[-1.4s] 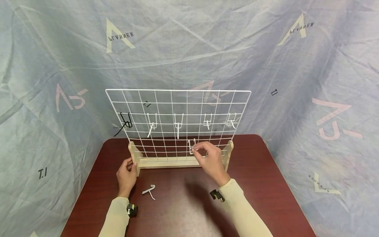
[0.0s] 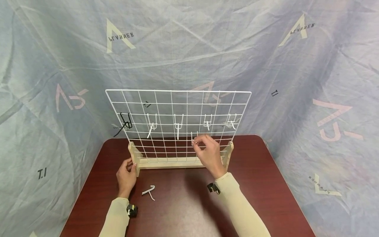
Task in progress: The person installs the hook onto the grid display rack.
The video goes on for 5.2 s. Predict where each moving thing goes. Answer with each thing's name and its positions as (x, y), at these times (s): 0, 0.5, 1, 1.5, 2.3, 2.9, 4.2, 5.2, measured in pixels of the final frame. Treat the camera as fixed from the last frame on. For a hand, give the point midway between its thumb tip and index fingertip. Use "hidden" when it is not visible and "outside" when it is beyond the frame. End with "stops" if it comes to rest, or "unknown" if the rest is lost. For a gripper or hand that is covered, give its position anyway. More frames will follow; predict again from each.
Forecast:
right hand: (194, 143) (194, 145) (194, 148) (188, 159) (173, 175) (161, 187) (151, 198) (154, 197)

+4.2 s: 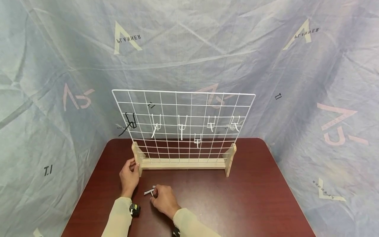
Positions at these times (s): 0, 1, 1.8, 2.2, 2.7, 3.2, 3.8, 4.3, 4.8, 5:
white wire hook: (151, 192) (152, 191) (153, 194) (155, 194) (157, 184) (161, 170) (165, 153) (169, 143) (170, 137) (170, 137)
right hand: (153, 198) (156, 197) (157, 193) (157, 191) (160, 183) (162, 168) (164, 154) (167, 145) (169, 139) (169, 140)

